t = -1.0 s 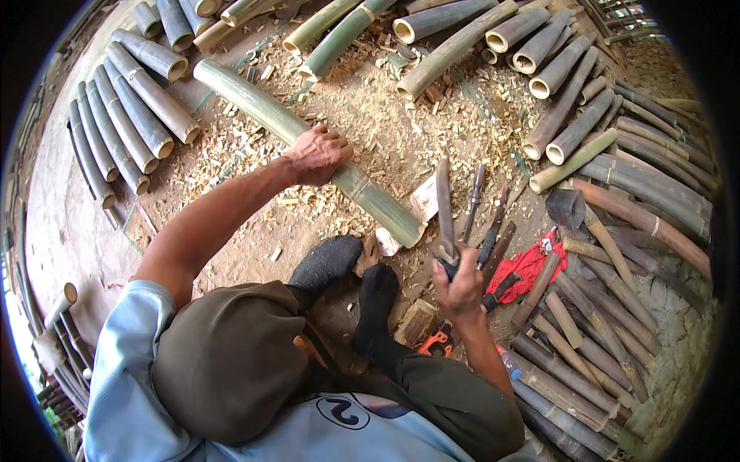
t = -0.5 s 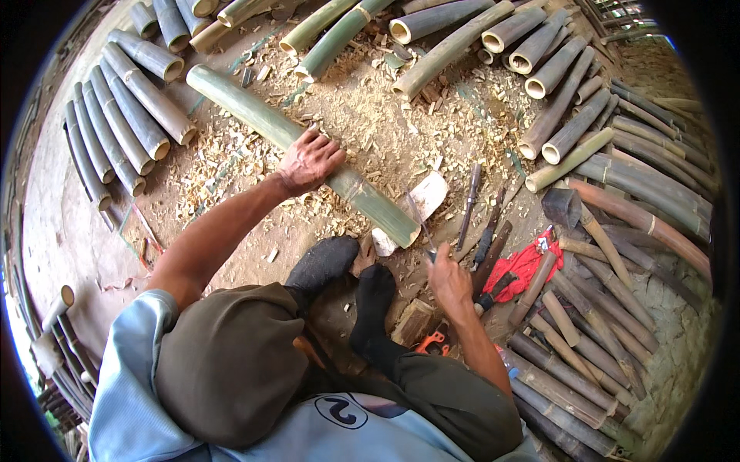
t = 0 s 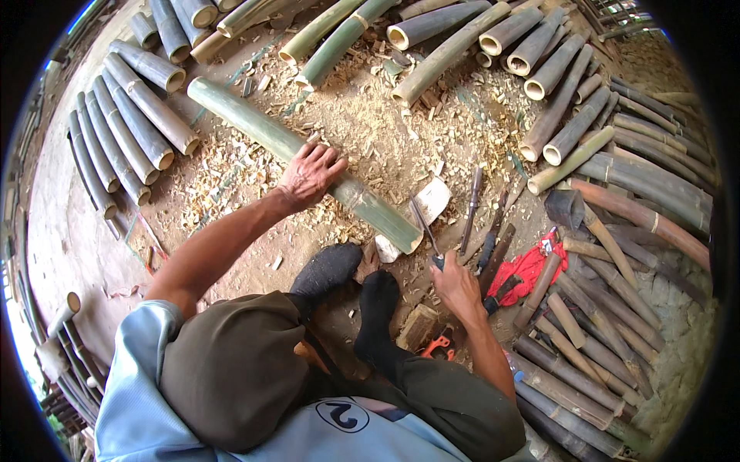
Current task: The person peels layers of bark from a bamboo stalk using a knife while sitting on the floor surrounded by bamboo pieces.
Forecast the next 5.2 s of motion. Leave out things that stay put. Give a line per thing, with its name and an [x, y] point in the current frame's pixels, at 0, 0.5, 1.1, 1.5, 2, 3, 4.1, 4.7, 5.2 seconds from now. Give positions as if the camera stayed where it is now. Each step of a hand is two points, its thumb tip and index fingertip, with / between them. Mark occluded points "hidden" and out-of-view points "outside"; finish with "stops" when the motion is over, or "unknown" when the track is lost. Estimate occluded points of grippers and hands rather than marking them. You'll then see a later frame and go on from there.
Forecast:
long knife with black handle: [430, 239] [430, 231] [425, 231] [434, 241] [431, 242] [433, 226] [440, 242] [426, 205] [444, 225]
left hand: [330, 186]/[344, 161] [316, 171]/[329, 161] [325, 172]/[336, 159] [333, 173]/[341, 158] [331, 170]/[338, 158] [318, 184]/[335, 159] [327, 175]/[334, 160] [325, 180]/[331, 165] [331, 180]/[340, 163]

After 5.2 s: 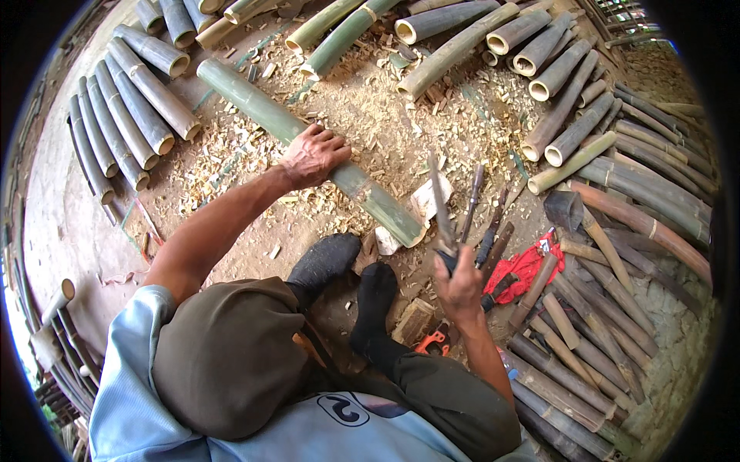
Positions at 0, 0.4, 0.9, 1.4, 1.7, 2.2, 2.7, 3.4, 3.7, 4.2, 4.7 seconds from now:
long knife with black handle: [444, 219] [446, 221] [432, 234] [426, 225] [432, 235] [429, 228] [429, 223] [429, 236] [445, 209] [431, 239] [464, 243]
left hand: [332, 170]/[341, 153] [333, 169]/[341, 154] [328, 167]/[343, 148] [313, 164]/[328, 152] [320, 162]/[331, 149] [328, 162]/[339, 149] [324, 162]/[337, 146] [314, 172]/[328, 157] [321, 166]/[329, 153] [331, 168]/[339, 150] [292, 160]/[267, 146]
right hand: [434, 257]/[450, 253] [435, 257]/[451, 251] [433, 261]/[449, 254] [433, 266]/[448, 259] [428, 259]/[444, 253] [436, 259]/[448, 257] [438, 259]/[453, 255] [435, 267]/[451, 264] [435, 263]/[449, 253] [434, 269]/[449, 266] [445, 277]/[446, 281]

